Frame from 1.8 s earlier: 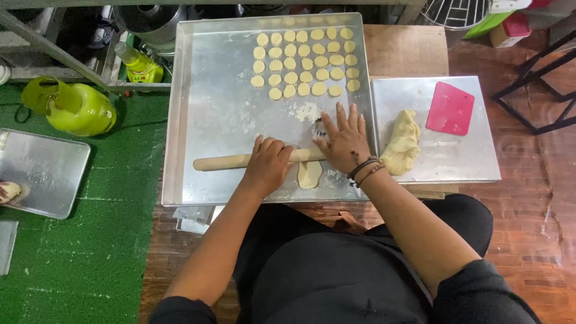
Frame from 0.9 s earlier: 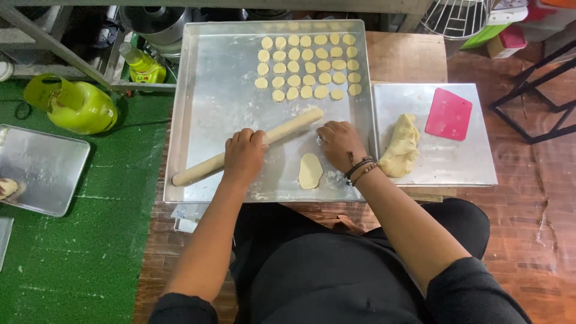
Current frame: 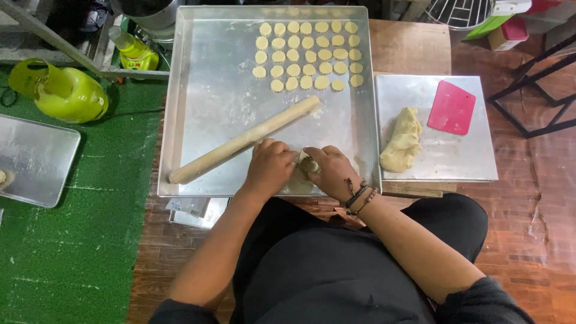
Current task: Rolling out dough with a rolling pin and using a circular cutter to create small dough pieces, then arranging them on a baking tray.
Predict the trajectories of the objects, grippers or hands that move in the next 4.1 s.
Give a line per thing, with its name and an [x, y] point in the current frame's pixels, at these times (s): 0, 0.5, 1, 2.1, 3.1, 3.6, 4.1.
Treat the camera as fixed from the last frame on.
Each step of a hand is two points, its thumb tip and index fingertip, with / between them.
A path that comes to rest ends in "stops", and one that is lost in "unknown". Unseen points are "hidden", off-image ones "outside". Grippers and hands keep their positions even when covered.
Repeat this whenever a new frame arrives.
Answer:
round fluted metal cutter: [309, 166] [309, 165] [311, 164] [310, 164] [310, 163] [343, 134] [342, 134]
left hand: [291, 163]/[295, 158] [297, 168]/[300, 163] [302, 170]/[304, 161] [294, 154]/[296, 149] [287, 153]/[293, 147] stops
right hand: [310, 174]/[306, 151] [319, 171]/[310, 146] [317, 173]/[315, 159] [317, 176]/[319, 160] [306, 173]/[310, 153] [317, 150]/[311, 143] [311, 153]/[308, 154]

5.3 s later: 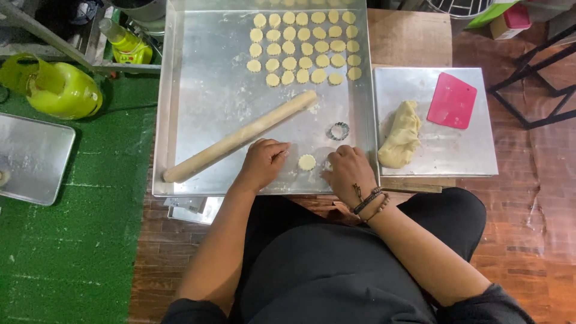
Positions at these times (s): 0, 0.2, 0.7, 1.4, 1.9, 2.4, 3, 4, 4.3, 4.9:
pink plastic dough scraper: [452, 101] [452, 101] [452, 101] [456, 98] [372, 123] [334, 155] [331, 148] stops
flattened oval dough sheet: [328, 166] [346, 158] [394, 137] hidden hidden hidden hidden hidden hidden hidden
left hand: [285, 152]/[291, 146] [285, 152]/[290, 146] [286, 153]/[291, 147] [286, 154]/[289, 148] [298, 161]/[299, 151] [299, 160]/[298, 152] [298, 160]/[298, 152] stops
right hand: [328, 173]/[332, 166] [338, 167]/[334, 160] [400, 137]/[397, 134] [434, 114]/[477, 105] [373, 134]/[382, 125] [330, 166]/[346, 142] [331, 156]/[343, 136] [326, 153]/[339, 136] [324, 156]/[338, 139] [326, 156]/[338, 141]

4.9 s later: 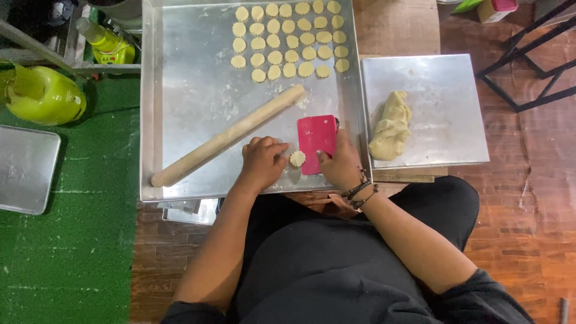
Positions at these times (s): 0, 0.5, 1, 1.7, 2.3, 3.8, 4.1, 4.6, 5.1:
wooden rolling pin: [228, 136] [228, 136] [228, 136] [228, 136] [228, 136] [228, 136] [228, 136] [224, 126] [192, 92]
pink plastic dough scraper: [319, 144] [320, 145] [319, 148] [314, 149] [309, 146] [315, 142] [318, 141] [465, 101] [455, 117]
small round dough disc: [297, 158] [297, 158] [297, 158] [297, 159] [293, 155] [244, 78] stops
left hand: [286, 158]/[289, 148] [286, 158]/[288, 148] [285, 157]/[288, 149] [279, 156]/[286, 144] [278, 153]/[281, 137] [241, 79]/[236, 68] [224, 77]/[223, 67] [248, 124]/[237, 109] [197, 90]/[180, 72]
right hand: [318, 152]/[329, 135] [316, 155]/[329, 138] [317, 157]/[329, 141] [317, 156]/[328, 145] [313, 152]/[318, 137] [317, 151]/[323, 142] [321, 148]/[326, 136] [464, 110]/[472, 110] [453, 131]/[464, 132]

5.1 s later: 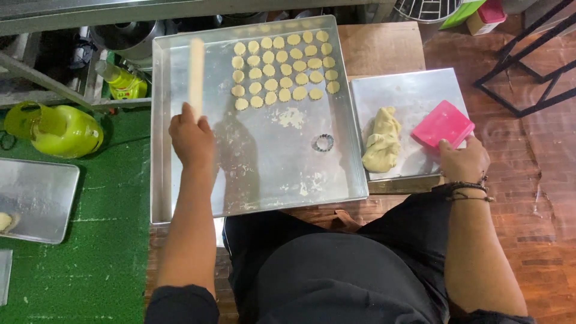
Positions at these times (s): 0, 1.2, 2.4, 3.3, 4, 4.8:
wooden rolling pin: [195, 121] [185, 145] stops
small pinch of dough: hidden hidden [404, 160] [414, 175] hidden hidden
left hand: [200, 119]/[184, 105] [260, 134]/[254, 118] [388, 162]/[399, 146] [406, 154]/[408, 127] [304, 154]/[309, 135] [360, 267]/[343, 182]
right hand: [443, 141]/[455, 142] [395, 143]/[385, 140] [395, 161]/[398, 152] [410, 171]/[408, 157] [341, 150]/[329, 133] [315, 219]/[310, 175]

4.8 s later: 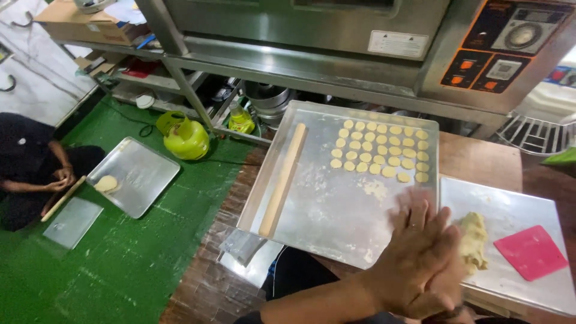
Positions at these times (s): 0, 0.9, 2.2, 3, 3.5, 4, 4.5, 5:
left hand: [450, 305]/[452, 232] [422, 252]/[419, 198] [427, 258]/[429, 208] [447, 295]/[452, 231] [428, 263]/[434, 210] [447, 289]/[457, 232] [426, 252]/[426, 202] [441, 286]/[447, 228]
right hand: [387, 280]/[392, 240] [427, 237]/[388, 220] [441, 246]/[423, 206] [431, 234]/[424, 203] [403, 239]/[403, 213] [398, 235]/[401, 213] [383, 242]/[389, 223] [381, 238]/[388, 222]

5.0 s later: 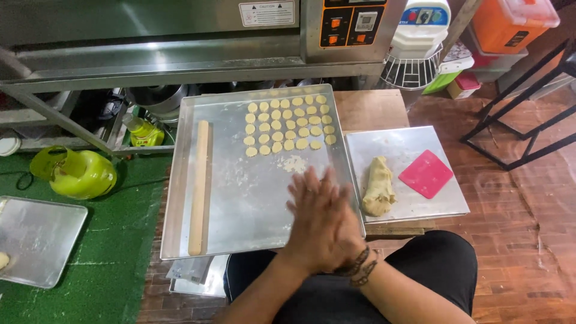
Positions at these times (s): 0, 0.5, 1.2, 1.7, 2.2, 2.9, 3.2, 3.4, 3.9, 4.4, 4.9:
left hand: [354, 242]/[346, 187] [338, 220]/[330, 172] [346, 226]/[342, 173] [349, 222]/[336, 173] [352, 236]/[348, 185] [343, 225]/[336, 172] [353, 235]/[345, 179] [342, 222]/[326, 169] [352, 235]/[347, 180] [345, 224]/[336, 176] [356, 237]/[346, 182]
right hand: [301, 212]/[305, 193] [295, 230]/[295, 202] [338, 185]/[300, 179] [347, 167]/[310, 159] [339, 173]/[302, 165] [339, 176]/[300, 168] [341, 173]/[302, 164] [341, 170]/[302, 163] [338, 173]/[298, 165] [345, 170]/[304, 163] [338, 178]/[296, 169]

